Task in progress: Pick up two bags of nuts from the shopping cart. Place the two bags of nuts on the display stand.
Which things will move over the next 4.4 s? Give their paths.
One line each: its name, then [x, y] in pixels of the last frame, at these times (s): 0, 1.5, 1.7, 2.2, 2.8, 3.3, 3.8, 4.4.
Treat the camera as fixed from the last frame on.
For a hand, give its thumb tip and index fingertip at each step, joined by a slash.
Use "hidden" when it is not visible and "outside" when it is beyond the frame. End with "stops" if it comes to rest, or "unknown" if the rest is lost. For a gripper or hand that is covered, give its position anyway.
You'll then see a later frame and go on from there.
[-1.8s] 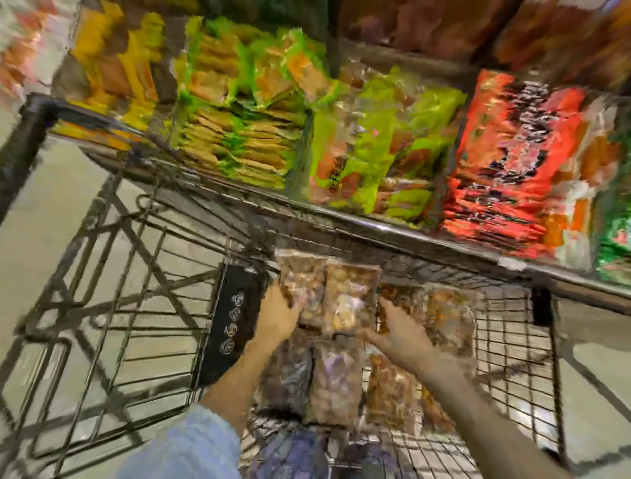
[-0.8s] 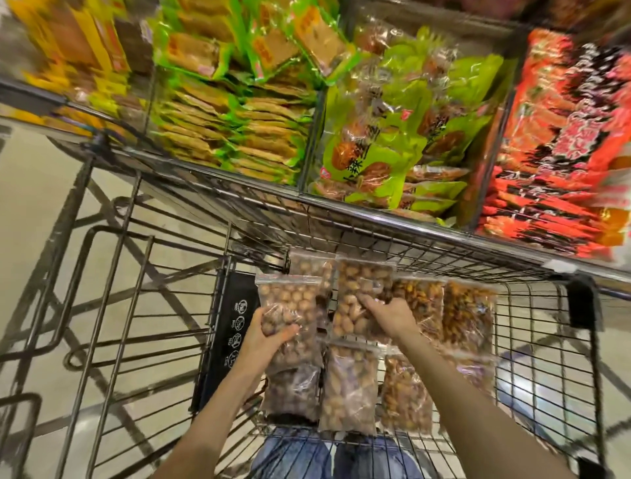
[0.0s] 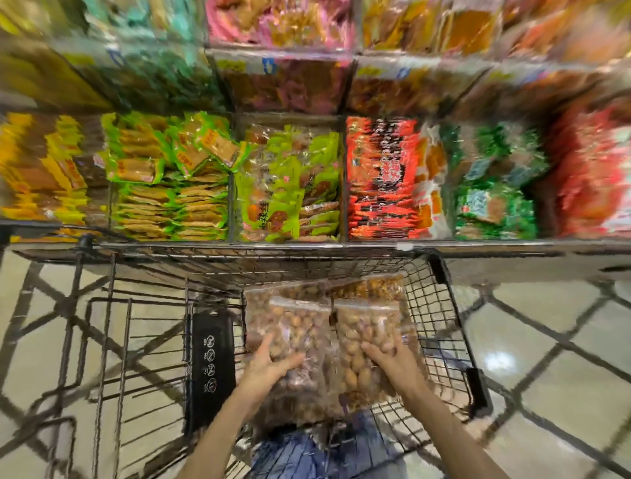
clear bag of round brown nuts: [298, 346] outside outside outside outside outside outside hidden
clear bag of oval tan nuts: [368, 348] outside outside outside outside outside hidden hidden
left hand: [309, 351]/[282, 322] outside outside outside outside outside unknown
right hand: [358, 347]/[370, 335] outside outside outside outside unknown

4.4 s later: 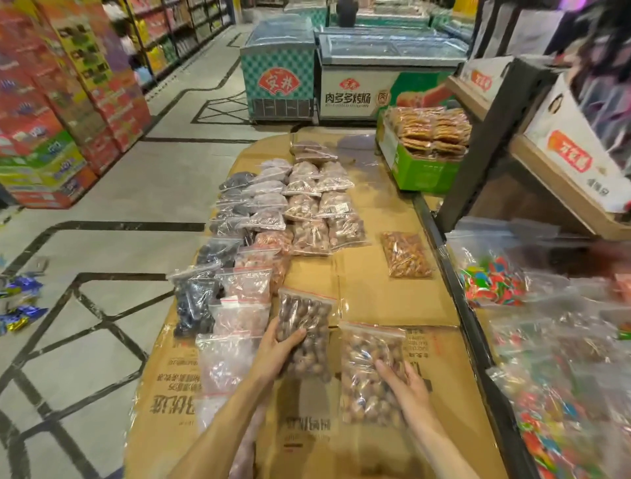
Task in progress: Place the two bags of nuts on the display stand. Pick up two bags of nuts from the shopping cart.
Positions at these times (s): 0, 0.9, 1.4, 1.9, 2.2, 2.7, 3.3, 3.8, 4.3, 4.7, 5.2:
clear bag of round brown nuts: [304, 334] [306, 295] [306, 288] [309, 293] [309, 293] [309, 293] [309, 293] hidden hidden hidden hidden
clear bag of oval tan nuts: [373, 375] [353, 296] [354, 290] [355, 294] [355, 294] [355, 294] [355, 294] hidden hidden hidden hidden
left hand: [306, 333]/[299, 318] [312, 296]/[308, 277] [322, 294]/[311, 274] [318, 320]/[307, 292] [322, 389]/[311, 363] outside outside unknown
right hand: [380, 361]/[391, 345] [351, 279]/[372, 268] [339, 292]/[363, 267] [340, 326]/[368, 288] [349, 387]/[374, 334] outside outside unknown

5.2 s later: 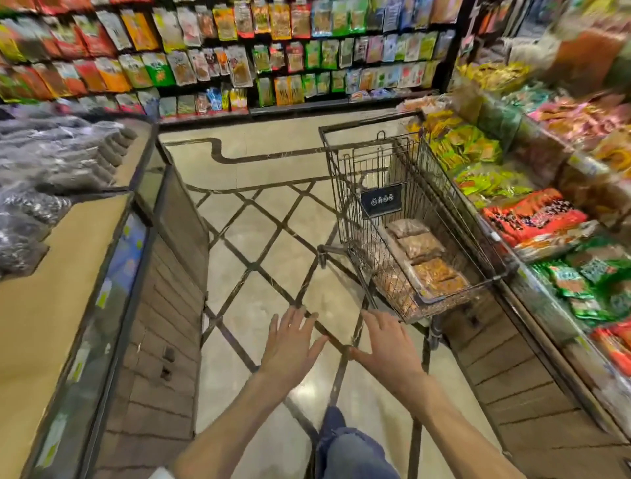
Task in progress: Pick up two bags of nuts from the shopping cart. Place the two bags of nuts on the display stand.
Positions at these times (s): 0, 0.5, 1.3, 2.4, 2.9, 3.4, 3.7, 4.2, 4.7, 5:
clear bag of round brown nuts: [406, 228] [406, 228] [406, 228] [407, 228] [394, 216] [392, 217] [397, 209] [419, 192] [453, 251] [470, 346]
clear bag of oval tan nuts: [420, 246] [420, 246] [420, 246] [420, 246] [418, 245] [418, 245] [420, 239] [430, 215] [444, 286] [439, 397]
left hand: [326, 331]/[316, 308] [350, 229]/[347, 226] [391, 196]/[397, 195] [407, 231]/[403, 227] [402, 212]/[392, 218] [398, 214]/[391, 218] [402, 205]/[397, 211] [420, 185]/[429, 196] [444, 249]/[469, 259] [446, 341]/[490, 361]
right hand: [346, 345]/[363, 306] [363, 250]/[382, 233] [400, 207]/[422, 208] [416, 234]/[427, 250] [418, 243]/[411, 254] [417, 241]/[415, 250] [420, 227]/[424, 251] [435, 202]/[448, 229] [450, 278]/[462, 300] [450, 389]/[461, 430]

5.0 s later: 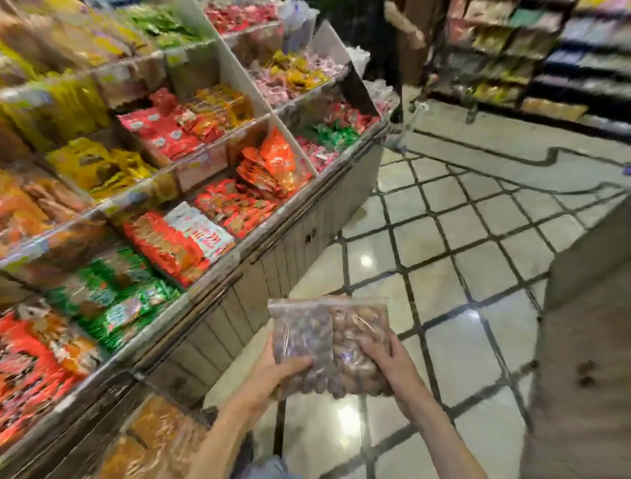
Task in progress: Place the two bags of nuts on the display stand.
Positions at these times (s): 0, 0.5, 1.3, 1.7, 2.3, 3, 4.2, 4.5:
clear bag of round brown nuts: [302, 347] [428, 238] [535, 160] [585, 139] outside outside outside outside
clear bag of oval tan nuts: [361, 348] [472, 261] [569, 180] [614, 159] outside outside outside outside
left hand: [315, 366]/[297, 329] [438, 242]/[426, 231] [538, 161]/[534, 156] [590, 137]/[583, 139] outside outside outside outside
right hand: [357, 341]/[364, 325] [473, 255]/[478, 254] [575, 166]/[576, 181] [619, 150]/[623, 161] outside outside outside outside

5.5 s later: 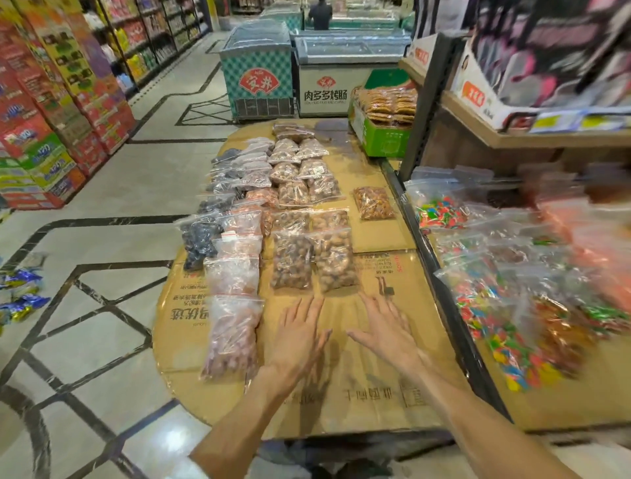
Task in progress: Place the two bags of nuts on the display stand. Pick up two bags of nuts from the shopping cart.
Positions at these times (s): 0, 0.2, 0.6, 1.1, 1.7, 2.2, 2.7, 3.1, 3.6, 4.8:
left hand: [330, 322]/[318, 292] [352, 371]/[342, 334] outside/[468, 429] outside outside outside outside outside unknown
right hand: [346, 325]/[363, 286] [368, 378]/[389, 333] outside/[523, 442] outside outside outside outside outside unknown

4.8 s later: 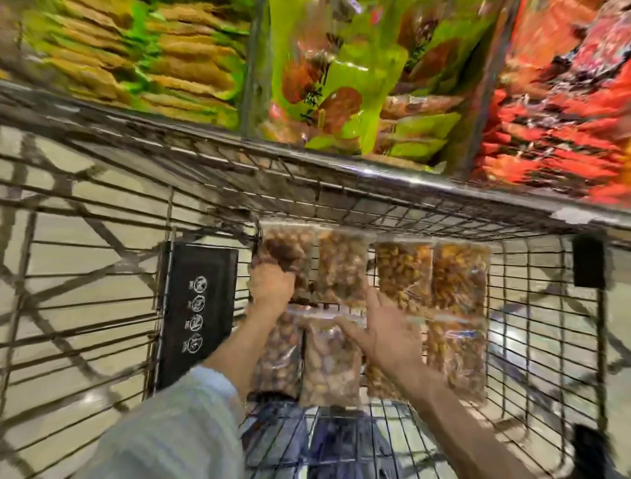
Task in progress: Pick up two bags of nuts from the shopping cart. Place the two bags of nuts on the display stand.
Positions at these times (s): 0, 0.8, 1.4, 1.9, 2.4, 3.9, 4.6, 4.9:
clear bag of round brown nuts: [286, 261] [273, 294] [270, 305] [298, 368] outside hidden hidden hidden
clear bag of oval tan nuts: [342, 268] [342, 265] [343, 276] [410, 398] outside hidden hidden hidden
left hand: [287, 273]/[272, 277] [288, 296]/[251, 276] [290, 302]/[255, 281] [333, 387]/[282, 306] unknown
right hand: [339, 318]/[364, 278] [334, 280]/[343, 298] [329, 281]/[336, 290] [396, 418]/[418, 372] outside unknown

